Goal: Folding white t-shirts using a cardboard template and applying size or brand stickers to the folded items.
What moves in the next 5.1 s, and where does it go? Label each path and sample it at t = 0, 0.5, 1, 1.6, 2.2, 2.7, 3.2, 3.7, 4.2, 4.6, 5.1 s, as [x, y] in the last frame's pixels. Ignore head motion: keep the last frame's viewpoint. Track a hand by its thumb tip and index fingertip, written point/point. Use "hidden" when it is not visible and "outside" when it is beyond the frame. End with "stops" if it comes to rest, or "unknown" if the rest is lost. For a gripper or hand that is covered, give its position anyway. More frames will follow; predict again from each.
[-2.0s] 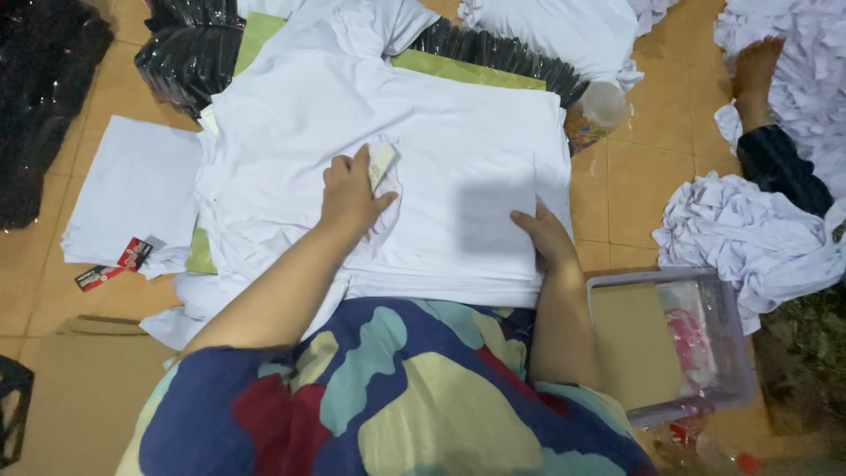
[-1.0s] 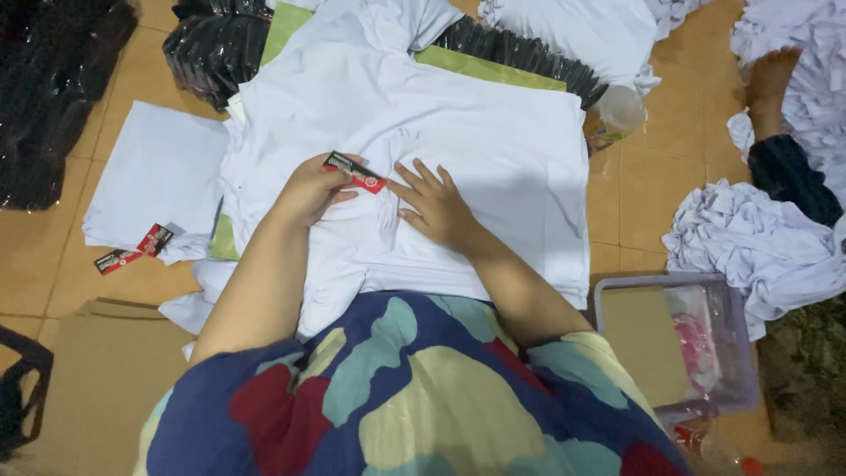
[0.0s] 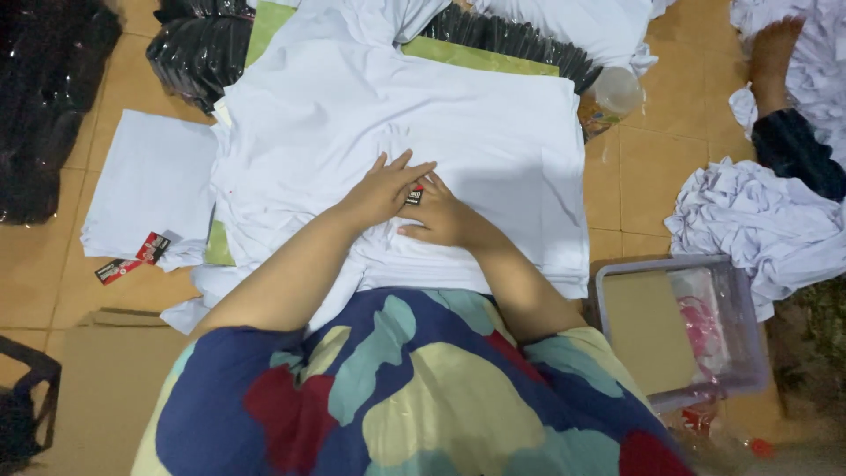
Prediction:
folded white t-shirt: [463, 193] [463, 193] [461, 191] [447, 183] [188, 131] [153, 177] [144, 175] [124, 182] [138, 181] stops
red and black brand tag: [414, 194] [393, 189] [397, 181] [408, 182] [251, 198] [140, 209] [140, 223] [125, 229] [131, 233] stops
white long-sleeved t-shirt: [344, 119] [344, 119] [344, 119] [344, 119] [344, 119] [344, 119] [344, 119] [344, 119] [344, 119] [381, 166] [394, 168]
left hand: [405, 186]/[428, 168] [385, 173]/[354, 143] [387, 178]/[375, 175] [399, 178]/[396, 165] [123, 207]/[128, 191] [118, 218]/[119, 216] [126, 224]/[93, 241] [157, 247]/[115, 220] [147, 183]/[117, 160] [283, 238]/[266, 230] [252, 263]/[261, 245]
right hand: [402, 233]/[391, 216] [422, 210]/[414, 188] [419, 197]/[420, 170] [477, 160]/[479, 135] [459, 179]/[442, 161] [428, 185]/[420, 174] [415, 187]/[407, 179] [408, 190]/[402, 181] [446, 200]/[454, 179] [546, 242]/[573, 224] [574, 258]/[577, 273]

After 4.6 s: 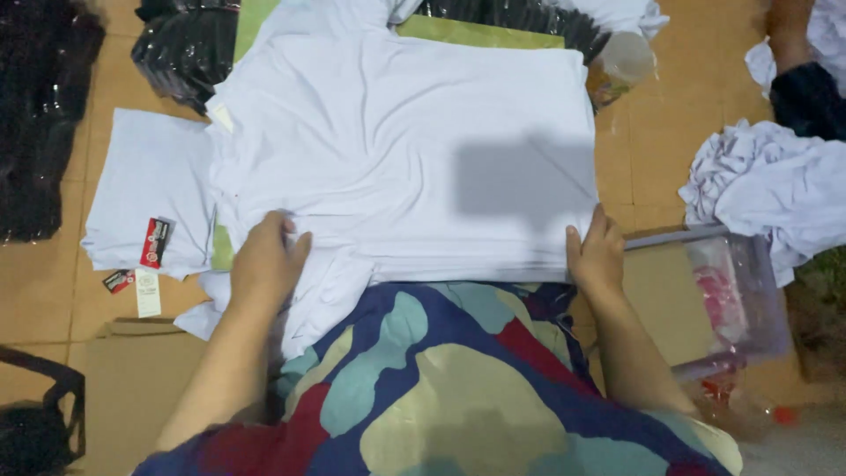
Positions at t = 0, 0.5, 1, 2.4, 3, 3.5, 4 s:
bunch of cardboard sheets: [139, 390] [139, 390] [139, 390] [139, 390] [149, 392] [94, 366] [45, 149]
left hand: [308, 241]/[290, 234] [280, 268]/[287, 250] [312, 211]/[303, 178] [234, 369]/[173, 341] [161, 364]/[145, 360] outside [49, 324]/[35, 316]
right hand: [571, 227]/[598, 207] [600, 242]/[603, 256] [572, 191]/[600, 166] [522, 151]/[542, 120] [524, 153]/[544, 122] [528, 155]/[546, 125] [499, 176]/[507, 139]

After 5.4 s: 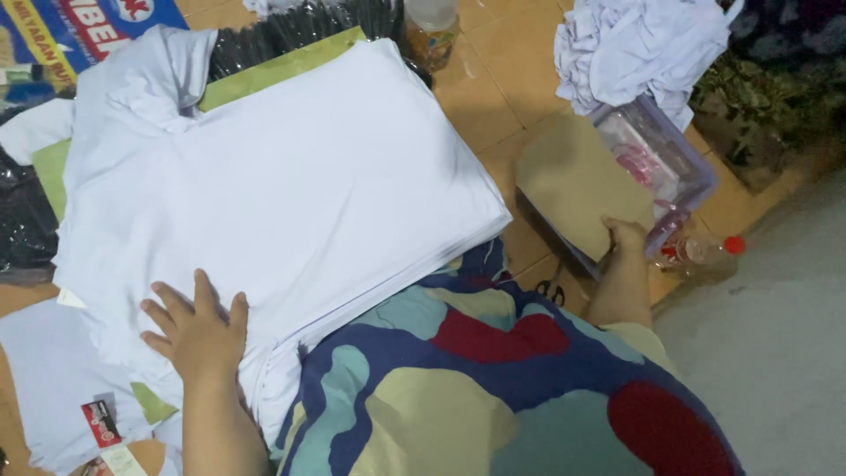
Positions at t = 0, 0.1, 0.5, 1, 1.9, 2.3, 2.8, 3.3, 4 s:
white long-sleeved t-shirt: [278, 205] [278, 205] [278, 205] [280, 226] [323, 283] [320, 276] [315, 283] [320, 273] [315, 257]
cardboard template: [582, 178] [582, 183] [614, 174] [413, 44] [232, 235] [208, 230] [198, 254] [174, 274] [134, 269]
left hand: [239, 299]/[196, 276] [240, 298]/[197, 275] [224, 316]/[173, 295] [157, 381]/[110, 383] [205, 410]/[203, 433] [214, 411]/[204, 412] [176, 432]/[190, 435] [236, 452]/[238, 440] [235, 454]/[235, 472]
right hand: [606, 217]/[611, 217] [613, 224]/[624, 224] [670, 190]/[669, 183] [504, 88]/[510, 55] [318, 192]/[308, 181] [302, 196]/[296, 184] [284, 210]/[280, 197] [267, 227]/[240, 194] [276, 298]/[245, 262]

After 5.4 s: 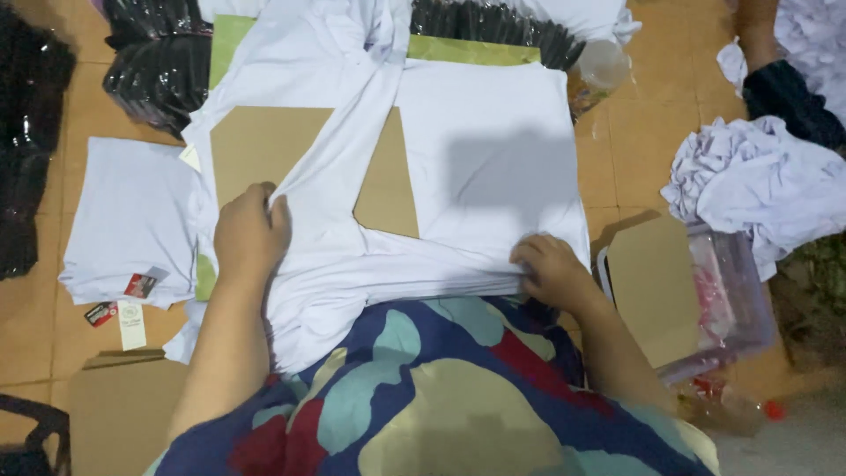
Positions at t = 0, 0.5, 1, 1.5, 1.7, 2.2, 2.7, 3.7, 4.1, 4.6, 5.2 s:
left hand: [282, 200]/[270, 196] [268, 188]/[263, 191] [263, 189]/[256, 191] [273, 215]/[258, 204] [287, 220]/[278, 217] [270, 214]/[264, 211] [228, 192]/[231, 194] [272, 224]/[260, 223] [251, 215]/[253, 217] [225, 187]/[225, 187] [232, 189]/[235, 180]
right hand: [524, 283]/[516, 261] [608, 205]/[608, 193] [570, 167]/[580, 166] [508, 200]/[509, 180] [507, 198]/[510, 179] [506, 197]/[510, 179] [505, 198]/[508, 181] [506, 198]/[509, 179] [505, 197]/[508, 179] [507, 196]/[511, 176] [547, 183]/[558, 177]

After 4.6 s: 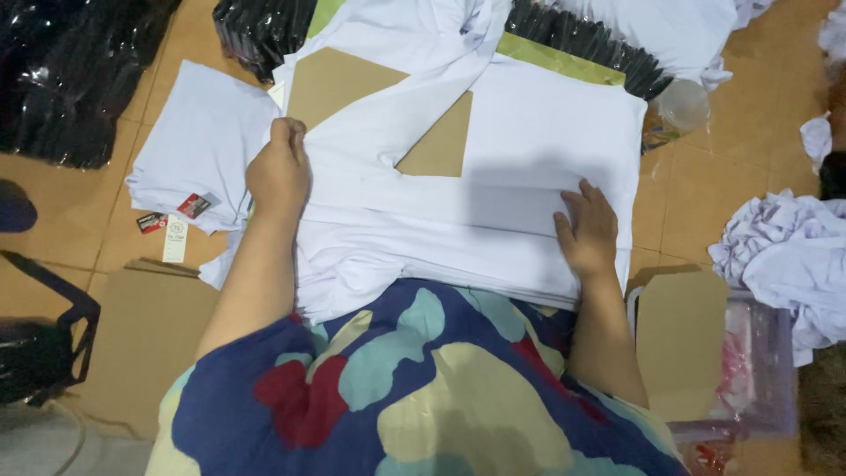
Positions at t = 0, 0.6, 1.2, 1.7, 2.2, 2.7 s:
white long-sleeved t-shirt: [463, 182] [479, 174] [484, 178] [475, 177] [476, 181] [482, 170]
left hand: [296, 136]/[295, 137] [301, 140]/[305, 133] [349, 182]/[344, 187] [343, 202]/[367, 174] [338, 243]/[361, 214] [373, 195]/[359, 148]
right hand: [557, 212]/[565, 195] [599, 211]/[612, 207] [581, 233]/[587, 217] [616, 250]/[598, 214] [636, 266]/[608, 239] [467, 201]/[450, 184]

